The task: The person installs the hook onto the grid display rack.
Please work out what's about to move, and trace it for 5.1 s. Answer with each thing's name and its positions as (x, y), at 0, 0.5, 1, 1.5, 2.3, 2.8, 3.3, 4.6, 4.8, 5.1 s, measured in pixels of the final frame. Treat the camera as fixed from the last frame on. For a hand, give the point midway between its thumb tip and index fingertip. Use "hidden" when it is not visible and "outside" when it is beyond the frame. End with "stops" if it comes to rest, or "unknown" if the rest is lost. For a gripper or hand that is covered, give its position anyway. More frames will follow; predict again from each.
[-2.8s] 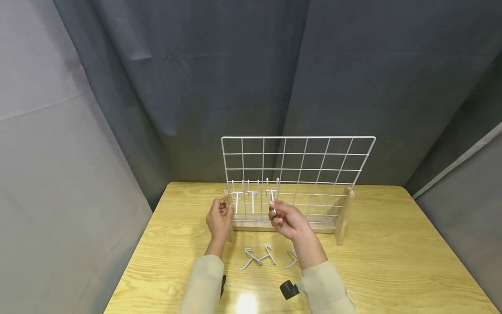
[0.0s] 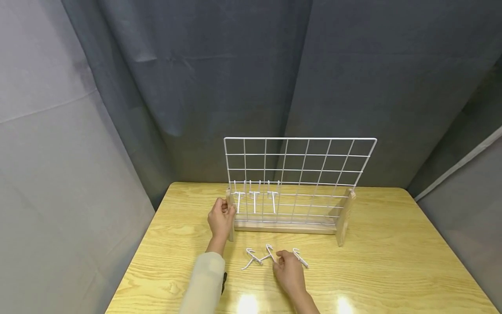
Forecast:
white metal hook: (270, 254) (269, 254) (272, 252) (274, 253) (274, 253) (274, 253) (275, 253) (286, 228) (288, 225) (289, 217)
right hand: (282, 257) (283, 258) (287, 254) (289, 247) (285, 254) (281, 256) (282, 256) (292, 232) (293, 227) (295, 220)

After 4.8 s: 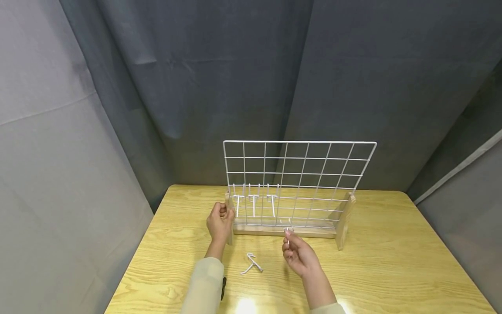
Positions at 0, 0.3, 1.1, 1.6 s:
white metal hook: (288, 229) (289, 220) (290, 199) (290, 194)
right hand: (293, 230) (295, 223) (295, 202) (294, 194)

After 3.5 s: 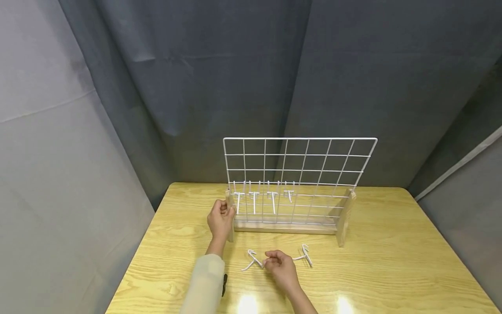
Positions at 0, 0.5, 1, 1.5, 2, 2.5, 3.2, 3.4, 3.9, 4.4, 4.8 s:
white metal hook: (253, 260) (254, 260) (254, 260) (258, 261) (257, 261) (258, 261) (260, 258) (262, 257) (269, 248) (284, 229) (293, 219)
right hand: (272, 256) (267, 263) (268, 263) (272, 254) (272, 258) (266, 263) (269, 263) (271, 262) (275, 251) (291, 235) (300, 223)

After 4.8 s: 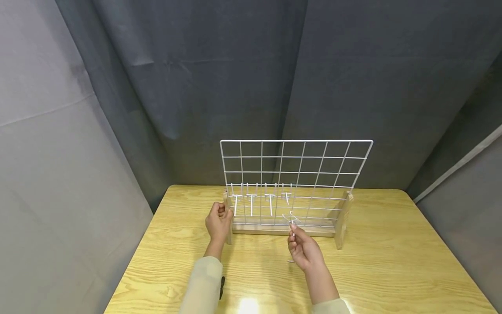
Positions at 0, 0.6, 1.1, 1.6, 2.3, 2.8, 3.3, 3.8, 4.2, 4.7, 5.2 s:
white metal hook: (291, 221) (302, 207) (304, 196) stops
white metal hook: (292, 262) (292, 262) (292, 262) (292, 262) (292, 262) (292, 262) (292, 262) (292, 262) (292, 262) (303, 258) (304, 259)
right hand: (298, 225) (308, 212) (309, 199) (310, 196) (312, 197) (311, 197) (313, 217) (316, 237) (316, 250) (313, 260) (312, 262)

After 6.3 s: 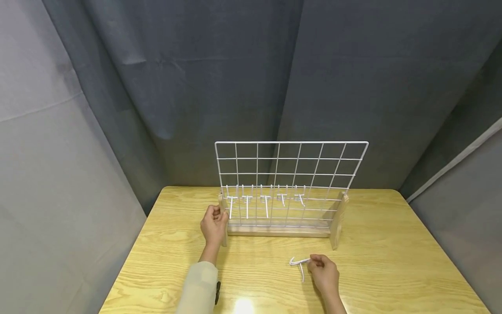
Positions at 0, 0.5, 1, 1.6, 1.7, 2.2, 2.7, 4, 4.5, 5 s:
white metal hook: (300, 263) (301, 264) (300, 263) (300, 263) (300, 263) (300, 263) (298, 259) (318, 224) (323, 210) (322, 199)
right hand: (316, 256) (315, 259) (307, 265) (308, 265) (308, 266) (309, 266) (305, 262) (322, 229) (327, 213) (327, 201)

